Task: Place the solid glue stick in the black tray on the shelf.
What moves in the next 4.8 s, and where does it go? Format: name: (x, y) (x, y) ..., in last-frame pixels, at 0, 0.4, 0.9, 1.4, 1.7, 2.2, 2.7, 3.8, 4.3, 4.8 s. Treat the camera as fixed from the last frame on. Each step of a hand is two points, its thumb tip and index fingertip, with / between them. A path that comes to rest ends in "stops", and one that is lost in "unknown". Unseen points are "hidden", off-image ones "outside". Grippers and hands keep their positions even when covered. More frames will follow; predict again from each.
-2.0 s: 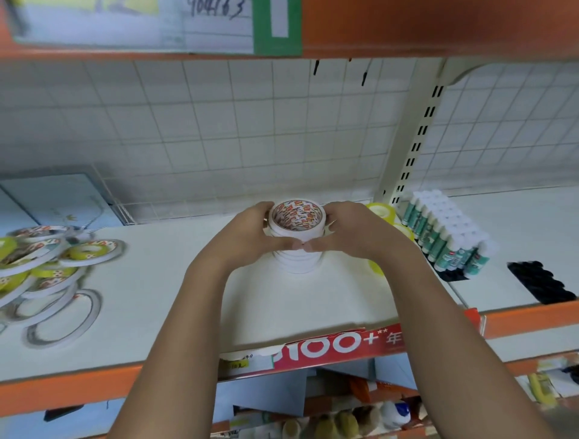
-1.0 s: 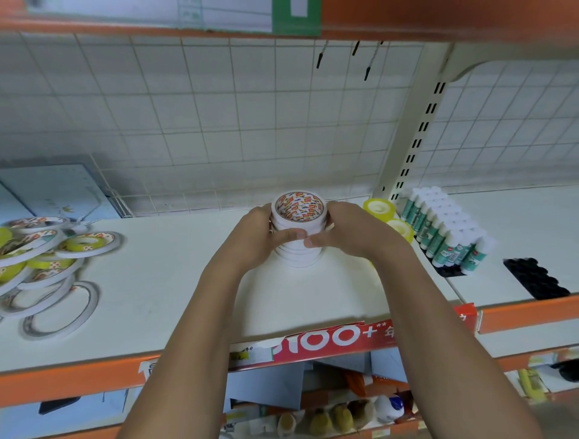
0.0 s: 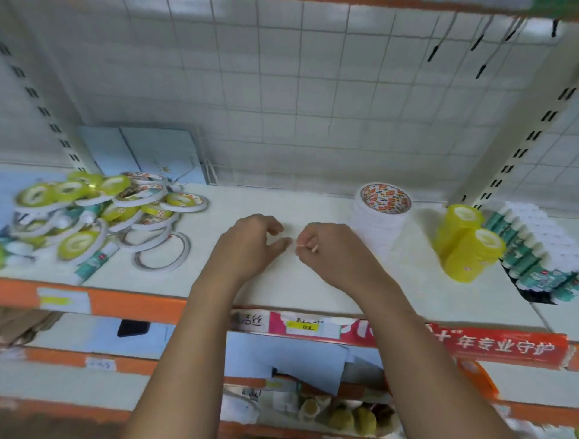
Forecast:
green and white glue stick: (63, 220) (63, 220) (63, 220) (62, 218) (76, 212) (124, 236) (223, 266) outside outside (578, 294)
green and white glue stick: (96, 261) (96, 261) (96, 261) (96, 261) (96, 261) (110, 261) (189, 261) (536, 313) (561, 326) (544, 328)
left hand: (289, 238)/(282, 230) (143, 250)/(142, 244) (47, 247)/(50, 244) (34, 246)/(39, 243) (63, 253)/(54, 260) (96, 269)/(93, 257) (178, 275)/(196, 246) (520, 313)/(541, 299) (554, 319)/(553, 304) outside
right hand: (299, 246)/(298, 243) (157, 254)/(156, 246) (75, 246)/(73, 240) (49, 230)/(52, 212) (75, 217)/(79, 208) (120, 242)/(128, 229) (220, 277)/(210, 245) outside outside outside

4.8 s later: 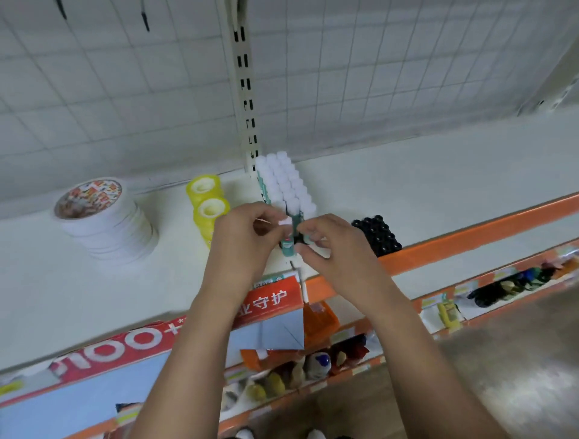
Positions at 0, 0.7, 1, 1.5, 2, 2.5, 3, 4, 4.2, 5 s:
green and white glue stick: (287, 237) (301, 227) (301, 227) (298, 223) (298, 223) (298, 223) (298, 223) (296, 222) (295, 219) (296, 207)
green and white glue stick: (271, 279) hidden hidden hidden (280, 268) (279, 255) (282, 223) (282, 223) (280, 220) (283, 208)
left hand: (288, 227)/(287, 220) (298, 218)/(297, 212) (299, 218)/(295, 211) (272, 259)/(271, 262) (266, 270)/(270, 262) (283, 256)/(280, 242) (284, 221)/(277, 217) (289, 236)/(280, 226) (284, 230)/(281, 233) (287, 219)/(287, 216)
right hand: (298, 245)/(296, 228) (307, 231)/(312, 229) (307, 233)/(310, 227) (302, 260)/(295, 256) (292, 267)/(281, 250) (296, 254)/(290, 242) (307, 230)/(312, 214) (302, 230)/(303, 216) (301, 224)/(302, 216) (304, 214)/(303, 206)

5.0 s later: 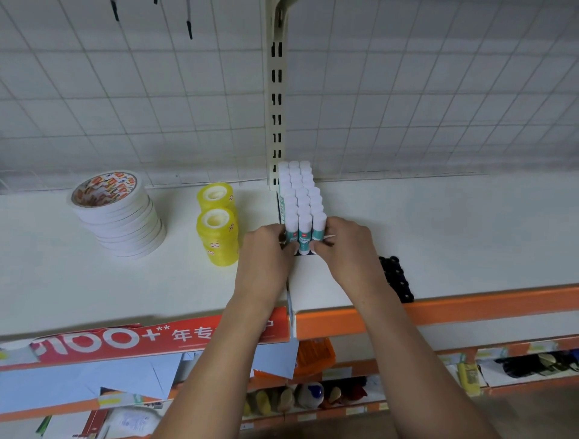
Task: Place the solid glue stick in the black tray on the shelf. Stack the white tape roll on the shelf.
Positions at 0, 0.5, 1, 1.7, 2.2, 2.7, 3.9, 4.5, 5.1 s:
white tape roll: hidden hidden outside outside outside outside outside outside (218, 376)
white tape roll: hidden hidden outside outside outside outside outside outside (164, 346)
left hand: (292, 243)/(293, 239) (289, 252)/(279, 250) (23, 344)/(33, 329) outside outside outside outside outside (144, 397)/(154, 338)
right hand: (312, 240)/(313, 231) (320, 247)/(322, 242) (35, 328)/(34, 307) outside outside outside outside outside (167, 402)/(223, 351)

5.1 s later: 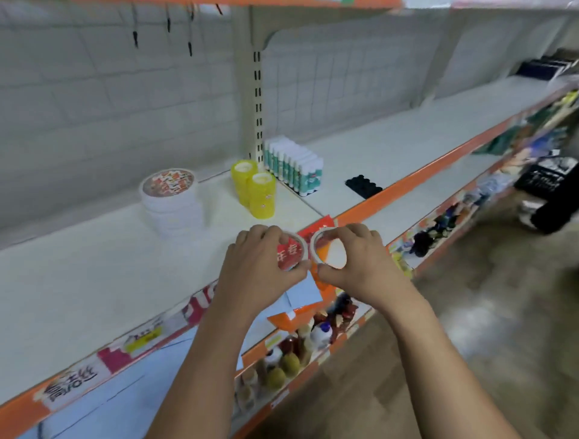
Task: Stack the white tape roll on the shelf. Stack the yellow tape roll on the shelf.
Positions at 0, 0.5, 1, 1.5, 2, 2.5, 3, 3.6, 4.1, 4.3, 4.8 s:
white tape roll: (329, 248) (331, 230) (218, 222) (160, 177) (166, 185) (170, 182) (166, 185) (166, 183) hidden hidden hidden
white tape roll: (289, 251) (291, 230) (164, 249) (98, 207) (158, 164) (166, 174) (161, 175) stops
left hand: (309, 262)/(285, 244) (312, 239)/(289, 223) (190, 253)/(168, 238) (125, 219)/(105, 199) (177, 173)/(157, 141) (172, 210)/(155, 184) (171, 203)/(148, 187) (178, 225)/(165, 215) (96, 272)/(88, 283) outside outside
right hand: (317, 266)/(326, 233) (324, 246)/(328, 218) (206, 244)/(208, 209) (162, 198)/(149, 158) (189, 202)/(179, 161) (184, 199)/(183, 183) (182, 199)/(192, 179) (190, 223)/(196, 206) (114, 275)/(116, 275) (27, 332)/(26, 325) outside

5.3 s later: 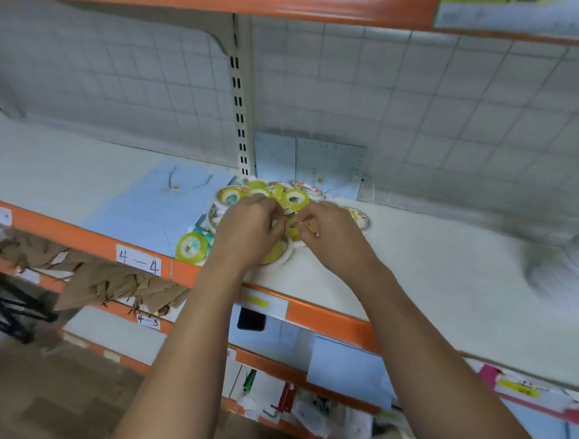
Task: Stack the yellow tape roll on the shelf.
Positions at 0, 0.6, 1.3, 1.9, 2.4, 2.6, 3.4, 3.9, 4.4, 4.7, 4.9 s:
yellow tape roll: (295, 199) (295, 196) (506, 277) outside outside outside outside stops
yellow tape roll: (260, 194) (263, 197) (467, 259) outside outside outside outside outside outside stops
left hand: (281, 218)/(278, 217) (265, 204)/(262, 195) (479, 276)/(482, 245) outside outside outside outside outside outside outside outside
right hand: (302, 225)/(298, 222) (286, 202)/(289, 177) (495, 286)/(500, 255) outside outside outside outside outside outside outside outside

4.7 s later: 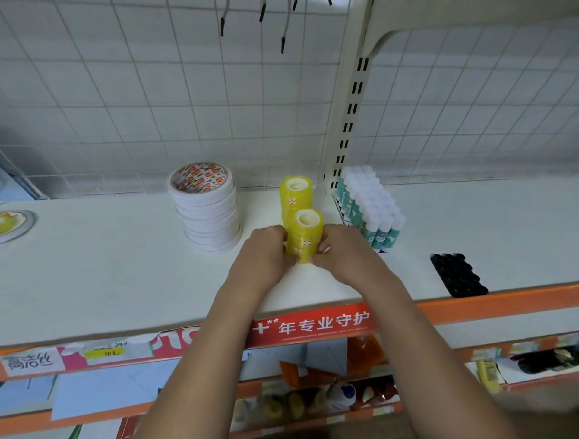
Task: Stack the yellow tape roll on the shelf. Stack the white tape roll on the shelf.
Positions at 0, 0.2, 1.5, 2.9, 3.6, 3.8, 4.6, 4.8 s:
white tape roll: outside outside outside outside outside outside (140, 269) (164, 269)
white tape roll: outside outside outside outside outside outside (182, 277) (194, 277)
left hand: (296, 255)/(287, 247) (292, 247)/(285, 244) outside outside outside outside (149, 293)/(155, 251) (174, 295)/(179, 252)
right hand: (312, 257)/(318, 249) (310, 250)/(316, 246) outside outside outside outside (147, 303)/(179, 249) (179, 299)/(196, 255)

